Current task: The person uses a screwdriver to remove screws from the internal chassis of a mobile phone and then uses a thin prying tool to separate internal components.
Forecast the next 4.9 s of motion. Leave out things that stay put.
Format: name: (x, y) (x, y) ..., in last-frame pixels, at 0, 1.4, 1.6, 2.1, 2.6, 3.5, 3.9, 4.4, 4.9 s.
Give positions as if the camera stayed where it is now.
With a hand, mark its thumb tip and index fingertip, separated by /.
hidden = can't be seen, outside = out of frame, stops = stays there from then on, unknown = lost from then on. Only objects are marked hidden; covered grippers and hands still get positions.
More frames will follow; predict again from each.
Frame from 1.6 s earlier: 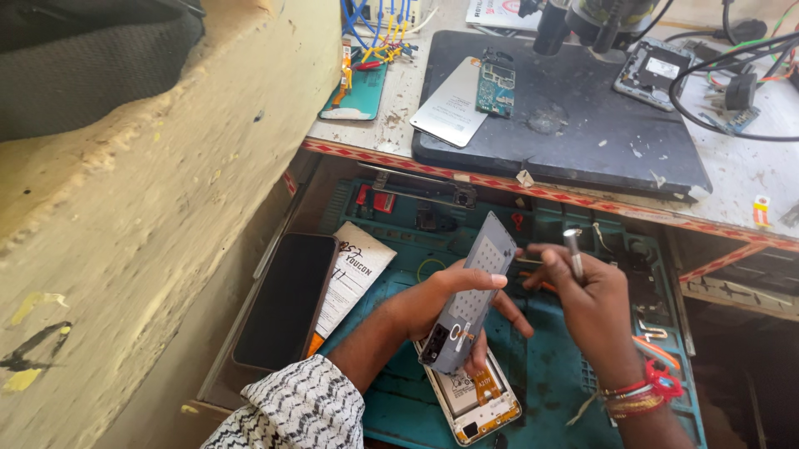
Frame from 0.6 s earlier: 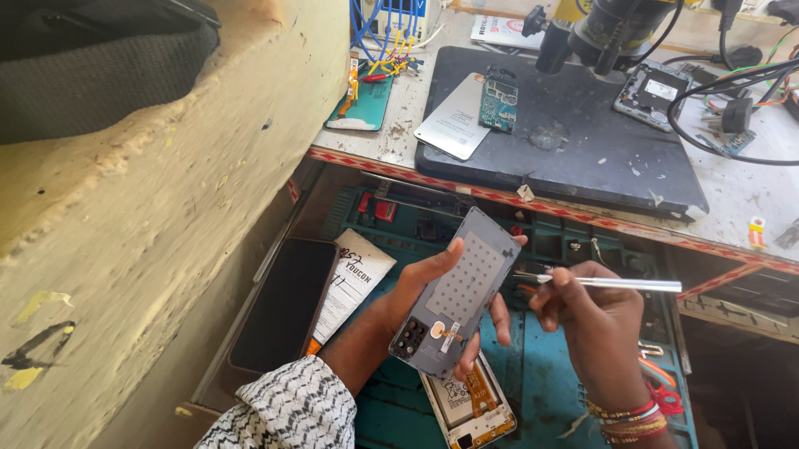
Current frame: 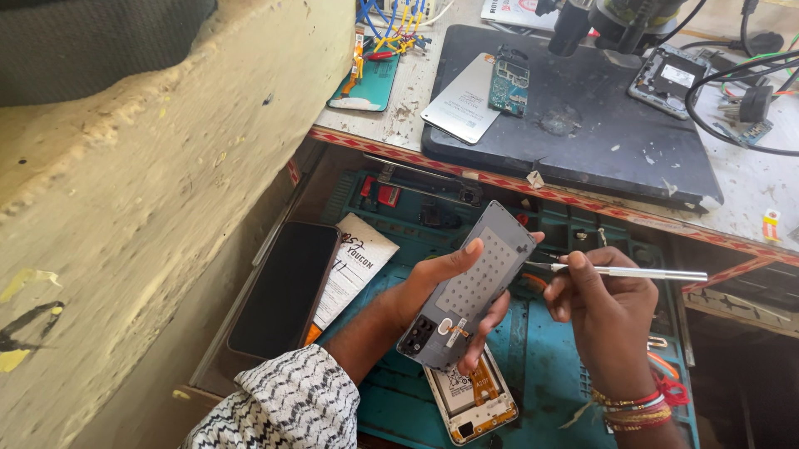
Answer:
left hand: (469, 235)/(531, 240) (460, 232)/(525, 231) (469, 238)/(527, 235) (470, 238)/(527, 235) (473, 241)/(525, 235) (473, 240)/(525, 232) (476, 241)/(527, 230) (478, 245)/(527, 234) (482, 250)/(527, 234)

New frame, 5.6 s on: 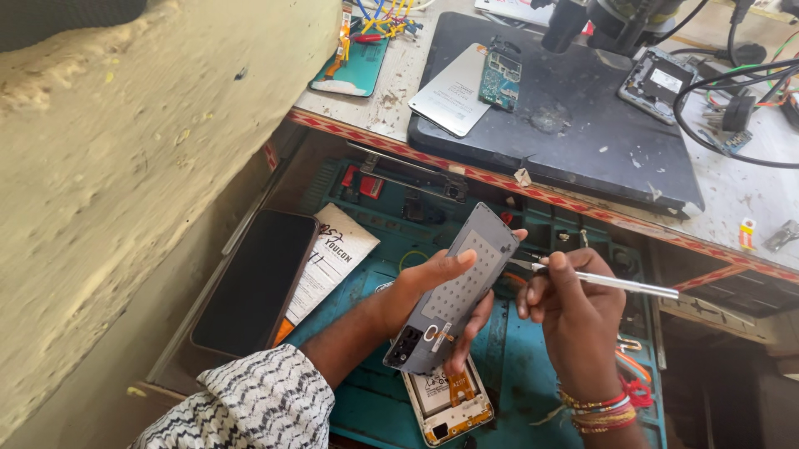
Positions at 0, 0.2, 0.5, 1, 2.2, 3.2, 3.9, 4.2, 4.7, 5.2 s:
grey phone back cover: (453, 288) (451, 288) (450, 284) (470, 301) (478, 305) (463, 291) (465, 295) (474, 286) (472, 319) (468, 322)
silver craft knife: (594, 278) (592, 285) (578, 284) (536, 266) (544, 273) (580, 263) (562, 263) (574, 258) (558, 258) (532, 270)
left hand: (467, 248)/(495, 287) (460, 244)/(514, 237) (453, 233)/(514, 227) (494, 274)/(517, 246) (505, 275)/(524, 240) (456, 230)/(531, 274) (478, 246)/(525, 295) (460, 214)/(500, 250) (502, 269)/(521, 278) (492, 285)/(498, 274)
right hand: (564, 255)/(554, 274) (554, 259)/(549, 280) (549, 263)/(541, 282) (515, 272)/(506, 268) (513, 270)/(508, 268) (547, 263)/(537, 254) (543, 262)/(526, 255) (555, 257)/(535, 255) (534, 259)/(519, 264) (514, 278)/(517, 262)

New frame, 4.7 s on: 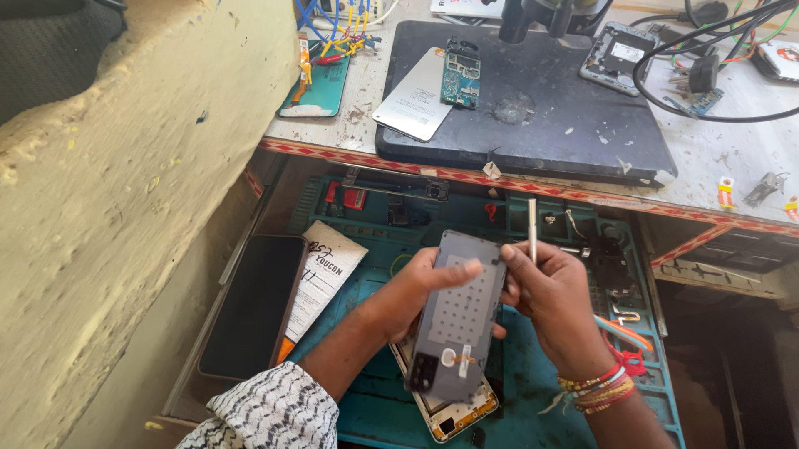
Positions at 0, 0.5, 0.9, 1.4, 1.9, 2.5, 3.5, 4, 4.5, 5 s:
grey phone back cover: (457, 316) (455, 320) (456, 326) (454, 327) (449, 323) (442, 316) (439, 321) (441, 320) stops
silver craft knife: (533, 246) (511, 260) (499, 264) (517, 256) (566, 247) (566, 257) (561, 255) (564, 259) stops
left hand: (474, 264)/(498, 270) (473, 280)/(479, 269) (477, 290)/(479, 273) (468, 288)/(468, 255) (465, 288)/(470, 265) (462, 279)/(467, 252) (461, 285)/(470, 260) (462, 282)/(467, 256) stops
right hand: (510, 250)/(498, 256) (494, 270)/(496, 254) (491, 275)/(495, 264) (492, 271)/(482, 274) (557, 226)/(536, 270) (536, 245)/(527, 244) (546, 246)/(529, 248) (540, 249)/(523, 247) (529, 251)/(517, 247) (560, 243)/(534, 259)

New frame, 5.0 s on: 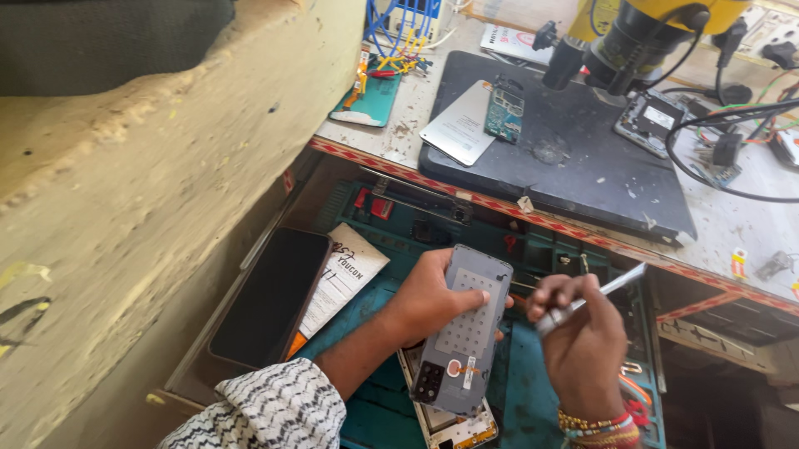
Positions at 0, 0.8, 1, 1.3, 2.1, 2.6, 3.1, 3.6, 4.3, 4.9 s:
grey phone back cover: (463, 331) (469, 333) (469, 333) (467, 334) (458, 323) (465, 334) (466, 343) (463, 324) (466, 328) (504, 360)
silver craft knife: (589, 297) (527, 297) (546, 295) (556, 290) (577, 289) (545, 312) (562, 295) (574, 281) (556, 285) (572, 284)
left hand: (486, 296)/(492, 274) (491, 303)/(490, 286) (493, 303)/(492, 283) (491, 301)/(488, 282) (476, 289)/(481, 268) (485, 302)/(486, 280) (491, 308)/(494, 285) (482, 288)/(485, 268) (489, 295)/(484, 271) (472, 242)/(476, 265)
right hand: (588, 279)/(560, 290) (517, 290)/(520, 283) (518, 286)/(522, 286) (517, 290)/(510, 294) (530, 291)/(531, 292) (511, 294)/(512, 281) (507, 302)/(505, 300) (522, 291)/(540, 284) (529, 283)/(527, 292) (532, 286)/(520, 284)

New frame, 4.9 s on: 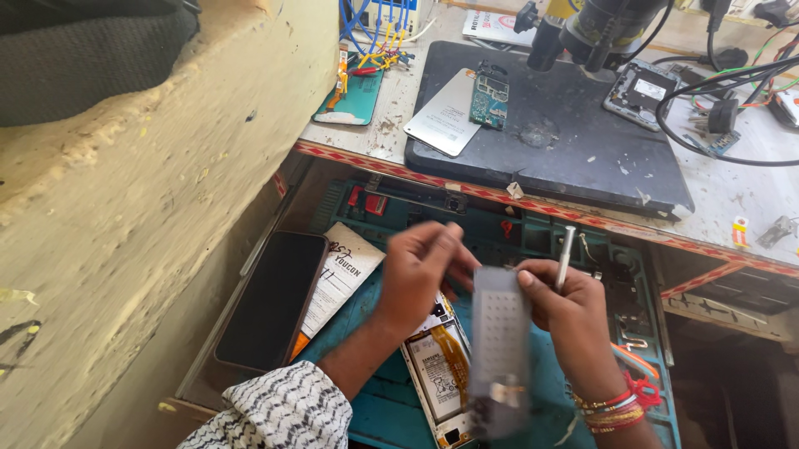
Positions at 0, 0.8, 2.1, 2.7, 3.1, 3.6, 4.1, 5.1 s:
grey phone back cover: (499, 349) (478, 337) (483, 329) stops
silver craft knife: (562, 268) (593, 272) (520, 302) stops
left hand: (458, 235)/(464, 257) (482, 273)/(477, 263) (468, 275)/(472, 265) stops
right hand: (522, 273)/(511, 273) (608, 247)/(552, 264) (496, 284)/(491, 276) (495, 282)/(491, 276) (497, 283)/(492, 276) stops

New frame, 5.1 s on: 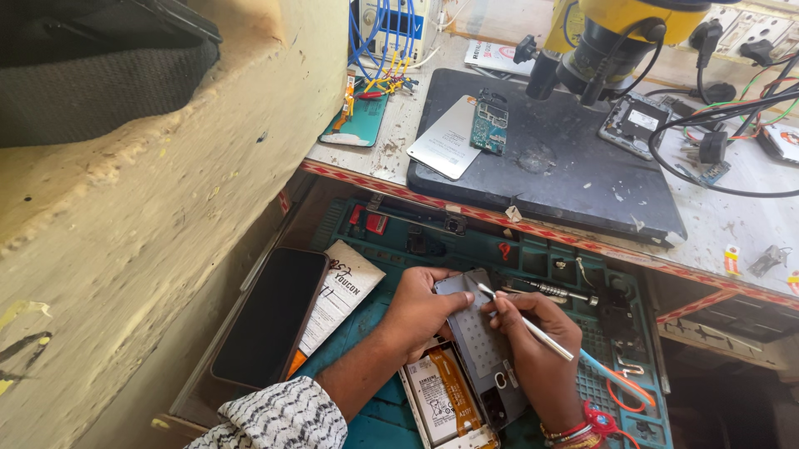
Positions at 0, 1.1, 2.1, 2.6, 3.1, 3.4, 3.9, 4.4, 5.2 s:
grey phone back cover: (483, 347) (482, 348) (483, 349) (483, 347) (483, 349) (471, 375) (461, 385) (469, 331) (425, 279)
silver craft knife: (524, 322) (522, 321) (527, 321) (527, 322) (525, 324) (540, 319) (533, 323) (573, 317) (531, 330)
left hand: (472, 295)/(476, 283) (470, 295)/(475, 284) (472, 296)/(475, 284) (470, 295)/(473, 280) (472, 295)/(474, 284) (490, 315)/(488, 292) (500, 340)/(487, 266) (505, 331)/(497, 246) (443, 283)/(460, 245)
right hand: (502, 302)/(495, 297) (501, 302)/(494, 297) (505, 301)/(496, 299) (505, 302)/(499, 298) (503, 301)/(498, 293) (504, 304)/(502, 294) (494, 320)/(501, 311) (537, 295)/(554, 290) (499, 303)/(479, 312)

